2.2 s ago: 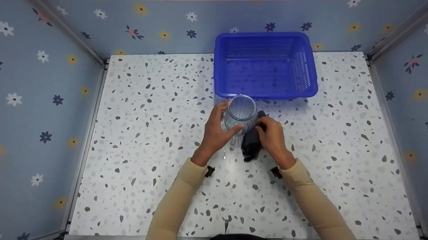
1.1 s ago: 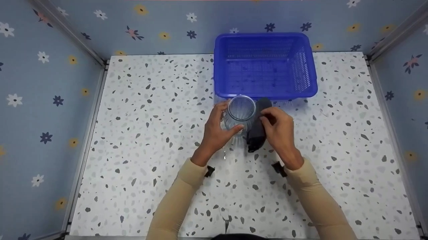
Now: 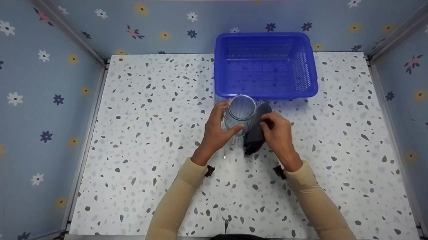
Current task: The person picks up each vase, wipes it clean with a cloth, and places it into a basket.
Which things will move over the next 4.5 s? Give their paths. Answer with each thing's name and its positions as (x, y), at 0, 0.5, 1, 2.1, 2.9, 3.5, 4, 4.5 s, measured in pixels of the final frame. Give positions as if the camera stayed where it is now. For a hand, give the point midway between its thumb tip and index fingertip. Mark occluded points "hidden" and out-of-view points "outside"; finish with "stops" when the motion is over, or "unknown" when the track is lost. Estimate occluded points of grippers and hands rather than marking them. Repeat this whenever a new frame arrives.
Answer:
dark gray cloth: (255, 130) (252, 142) (253, 138) (256, 125) (251, 143) (255, 132) (257, 125) (256, 124)
right hand: (256, 117) (250, 125) (252, 121) (256, 111) (249, 125) (256, 116) (256, 111) (254, 111)

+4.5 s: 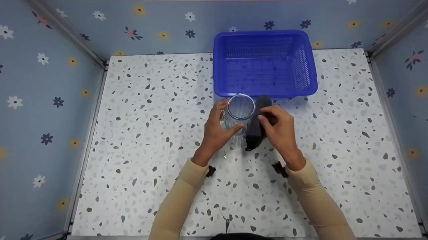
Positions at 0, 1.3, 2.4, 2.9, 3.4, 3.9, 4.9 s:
dark gray cloth: (255, 123) (255, 124) (253, 123) (254, 125) (251, 138) (250, 142) (256, 123)
right hand: (253, 110) (252, 115) (250, 113) (252, 113) (251, 122) (248, 125) (253, 109)

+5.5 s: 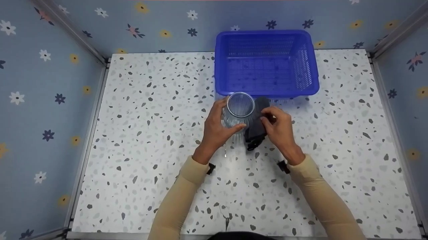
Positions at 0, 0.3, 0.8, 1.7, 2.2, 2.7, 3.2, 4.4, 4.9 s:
dark gray cloth: (256, 125) (254, 133) (253, 135) (257, 121) (256, 124) (252, 136) (252, 138) (255, 124) (252, 137)
right hand: (256, 112) (252, 116) (251, 118) (253, 108) (255, 112) (251, 119) (250, 121) (254, 110) (251, 120)

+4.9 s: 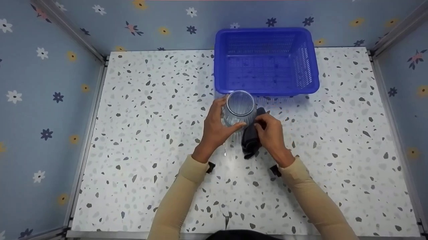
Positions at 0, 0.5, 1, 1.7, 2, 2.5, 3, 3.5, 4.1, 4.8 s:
dark gray cloth: (251, 135) (251, 140) (255, 126) (255, 122) (254, 126) (250, 140) (253, 134) (255, 123) stops
right hand: (251, 118) (248, 121) (254, 111) (253, 107) (254, 112) (248, 122) (252, 116) (253, 107) (254, 107) (254, 111)

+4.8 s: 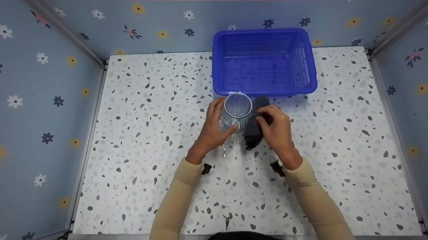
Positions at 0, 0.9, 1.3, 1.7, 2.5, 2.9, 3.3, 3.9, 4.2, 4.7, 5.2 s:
dark gray cloth: (253, 123) (252, 124) (251, 123) (252, 123) (249, 138) (248, 140) (251, 133) (252, 124) (251, 123) (251, 127) (249, 138)
right hand: (252, 111) (249, 112) (248, 112) (249, 110) (246, 124) (246, 124) (250, 119) (249, 109) (250, 109) (252, 114) (247, 121)

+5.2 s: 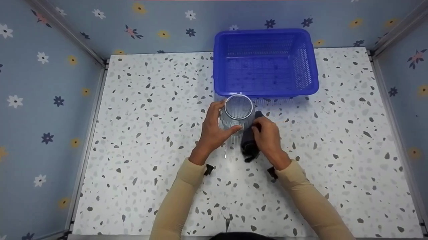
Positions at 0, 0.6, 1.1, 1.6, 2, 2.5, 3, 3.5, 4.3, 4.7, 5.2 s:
dark gray cloth: (250, 139) (250, 140) (252, 132) (252, 125) (252, 125) (252, 130) (249, 139) (249, 141) (252, 127) stops
right hand: (248, 122) (248, 123) (252, 117) (250, 111) (250, 112) (252, 116) (248, 123) (247, 123) (251, 111) (250, 110) (253, 115)

